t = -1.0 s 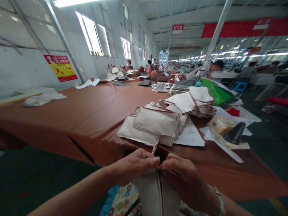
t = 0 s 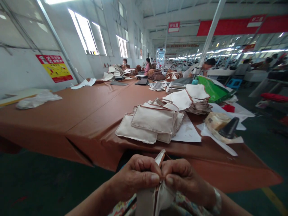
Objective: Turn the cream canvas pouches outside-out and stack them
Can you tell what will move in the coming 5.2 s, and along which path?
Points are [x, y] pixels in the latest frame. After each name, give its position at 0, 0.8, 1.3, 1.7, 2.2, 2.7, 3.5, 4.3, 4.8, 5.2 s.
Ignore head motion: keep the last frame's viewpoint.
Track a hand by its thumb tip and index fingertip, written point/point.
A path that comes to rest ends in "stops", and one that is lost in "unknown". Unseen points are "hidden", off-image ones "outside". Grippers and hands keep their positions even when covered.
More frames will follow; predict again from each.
cream canvas pouch with brown trim: [156, 193] [157, 189] [156, 185] [136, 198] [143, 189] [152, 187] [155, 189] [153, 192] stops
left hand: [158, 182]/[157, 186] [150, 171]/[146, 174] [125, 170]/[124, 166] [139, 188]/[140, 178] [148, 178]/[151, 167] [153, 168]/[154, 168] [151, 165]/[152, 171] [151, 164]/[152, 165] [150, 164]/[149, 158] [151, 165]/[151, 157]
right hand: [170, 183]/[169, 189] [172, 163]/[179, 172] [175, 155]/[183, 160] [142, 188]/[155, 181] [154, 165]/[153, 162] [156, 161]/[159, 165] [155, 164]/[159, 168] [151, 166]/[158, 168] [155, 167]/[158, 168] [154, 167]/[157, 170]

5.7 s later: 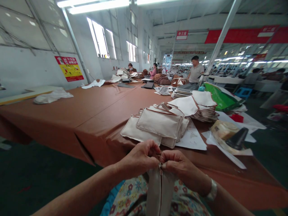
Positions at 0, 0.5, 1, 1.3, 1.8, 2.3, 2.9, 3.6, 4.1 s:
left hand: [157, 164]/[160, 155] [155, 165]/[161, 155] [157, 164]/[160, 155] [154, 165]/[159, 155] [157, 166]/[160, 155] [157, 171]/[163, 173] [158, 172]/[163, 172] [156, 178]/[155, 181] [164, 168]/[161, 176]
right hand: [163, 168]/[165, 168] [162, 169]/[165, 169] [165, 167]/[166, 166] [167, 165]/[165, 170] [170, 172]/[170, 172] [172, 175]/[172, 176] [170, 175]/[164, 169] [167, 162]/[172, 170] [159, 174]/[164, 175]

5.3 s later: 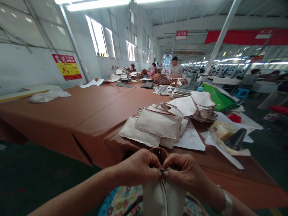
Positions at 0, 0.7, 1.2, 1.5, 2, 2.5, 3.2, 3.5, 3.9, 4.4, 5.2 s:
cream canvas pouch with brown trim: [163, 194] [161, 199] [166, 198] [165, 199] [165, 199] [162, 197] [143, 131] [180, 92] [180, 100] stops
cream canvas pouch with brown trim: [158, 124] [158, 124] [158, 124] [158, 124] [158, 124] [158, 124] [158, 124] [158, 124] [155, 122] [154, 122] [134, 164]
left hand: [162, 176]/[161, 180] [171, 177]/[157, 186] [166, 177]/[162, 183] [167, 178]/[164, 184] [170, 178]/[160, 178] [168, 172]/[152, 179] [148, 169]/[152, 170] unknown
right hand: [163, 174]/[163, 174] [173, 183]/[167, 186] [176, 165]/[174, 180] [172, 178]/[177, 186] [173, 177]/[179, 185] [167, 171]/[174, 180] [167, 109]/[165, 110] [190, 98]/[190, 98] [174, 119]/[175, 118] [168, 129]/[168, 127] [164, 120]/[161, 118]

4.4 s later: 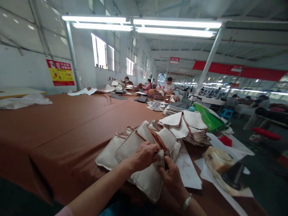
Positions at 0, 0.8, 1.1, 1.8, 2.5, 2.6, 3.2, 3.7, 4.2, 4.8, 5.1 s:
cream canvas pouch with brown trim: [142, 153] outside outside outside hidden hidden outside outside outside outside outside
left hand: [157, 157]/[158, 151] outside outside outside outside outside outside outside outside outside outside
right hand: [159, 163]/[159, 160] [154, 154]/[151, 148] outside outside outside outside outside outside outside outside outside

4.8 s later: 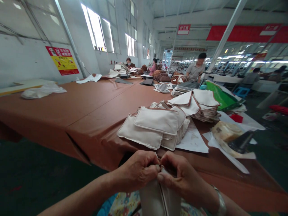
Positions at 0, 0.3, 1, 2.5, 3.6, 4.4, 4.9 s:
cream canvas pouch with brown trim: [160, 196] [160, 195] [158, 205] outside [166, 211] [157, 205] [156, 207]
left hand: [159, 170]/[158, 175] [158, 169]/[159, 174] [161, 162]/[156, 180] [169, 196]/[155, 196] [136, 191]/[125, 188] [153, 181]/[152, 179] [162, 184]/[155, 177]
right hand: [161, 174]/[165, 174] [160, 167]/[164, 173] [169, 180]/[164, 185] [177, 186]/[178, 198] [187, 170]/[190, 172] [169, 178]/[167, 176] [167, 180]/[163, 181]

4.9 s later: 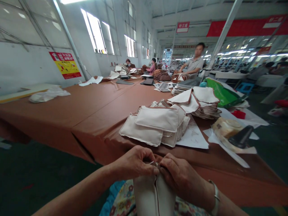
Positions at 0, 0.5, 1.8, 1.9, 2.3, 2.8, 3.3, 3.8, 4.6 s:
cream canvas pouch with brown trim: [154, 193] [158, 197] [161, 198] [162, 198] [163, 200] [155, 204] [163, 203] [163, 199] [165, 200]
left hand: [160, 174]/[154, 168] [164, 173]/[157, 177] [162, 172]/[160, 175] [160, 172]/[161, 176] [158, 169]/[163, 171] [164, 171]/[162, 176] [160, 176]/[163, 178] [157, 154]/[160, 174] [161, 174]/[160, 176]
right hand: [164, 170]/[161, 172] [165, 170]/[164, 175] [166, 173]/[169, 177] [167, 173]/[170, 178] [167, 171]/[170, 176] [167, 185]/[169, 192] [167, 178]/[168, 182] [166, 172]/[168, 177] [167, 172]/[168, 176]

